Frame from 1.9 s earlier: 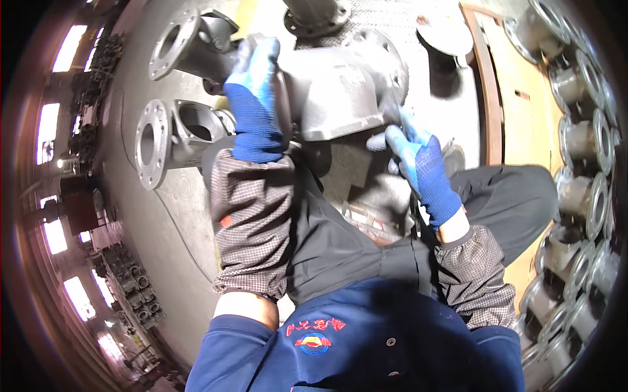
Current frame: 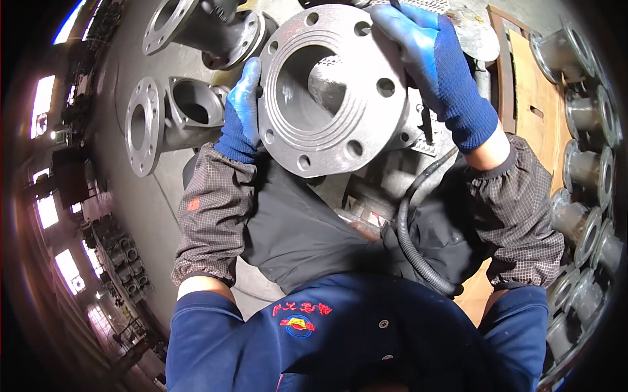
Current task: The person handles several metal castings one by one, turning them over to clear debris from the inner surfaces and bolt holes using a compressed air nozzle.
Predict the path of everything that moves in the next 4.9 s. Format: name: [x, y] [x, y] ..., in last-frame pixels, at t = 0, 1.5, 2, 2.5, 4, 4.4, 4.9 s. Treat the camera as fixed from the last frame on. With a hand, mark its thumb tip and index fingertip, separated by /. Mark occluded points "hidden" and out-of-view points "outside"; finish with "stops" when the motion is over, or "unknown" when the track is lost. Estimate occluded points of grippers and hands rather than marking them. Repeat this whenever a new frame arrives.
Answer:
grey flanged metal casting: [336, 93] [564, 107] [573, 105] stops
grey flanged metal casting: outside outside outside outside outside [349, 69] [405, 93]
air nozzle with black hose: [426, 116] [565, 163] [569, 141] [564, 145] [454, 206] [470, 78] [464, 82]
left hand: [253, 59]/[281, 55] [581, 78]/[573, 69] [578, 94]/[568, 91] [551, 76]/[548, 60] [248, 16]/[259, 5] [262, 36]/[276, 31] [365, 23]/[363, 24]
right hand: [377, 20]/[374, 24] [590, 140]/[583, 139] [594, 142]/[582, 136] [587, 134]/[579, 121] [469, 149]/[438, 139] [456, 27]/[433, 39] [467, 33]/[461, 23]

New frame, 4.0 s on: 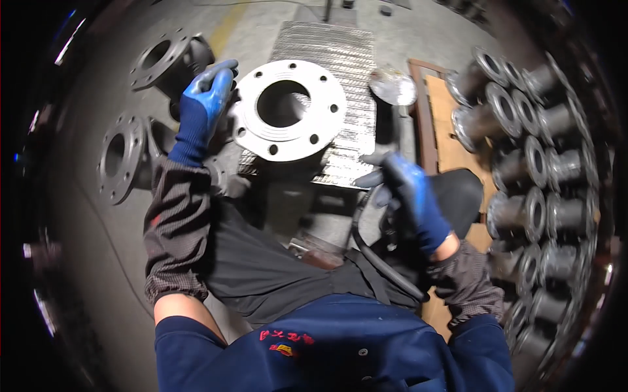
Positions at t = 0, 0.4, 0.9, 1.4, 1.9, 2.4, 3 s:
grey flanged metal casting: [289, 113] [291, 126] [338, 138] [336, 144] [300, 141] [294, 137] [297, 123]
air nozzle with black hose: [391, 208] [388, 116] [383, 119] [378, 122] [372, 126] [347, 120] [403, 131]
left hand: [229, 77]/[237, 68] [233, 96]/[242, 93] [312, 85]/[310, 87] [306, 84]/[309, 86] [255, 85]/[251, 82] [299, 168]/[278, 104] [264, 121]/[245, 87]
right hand: [391, 160]/[368, 163] [375, 81]/[360, 94] [386, 84]/[382, 78] [387, 100]/[381, 82] [355, 99]/[343, 81] [327, 104]/[314, 99] [394, 92]/[378, 100]

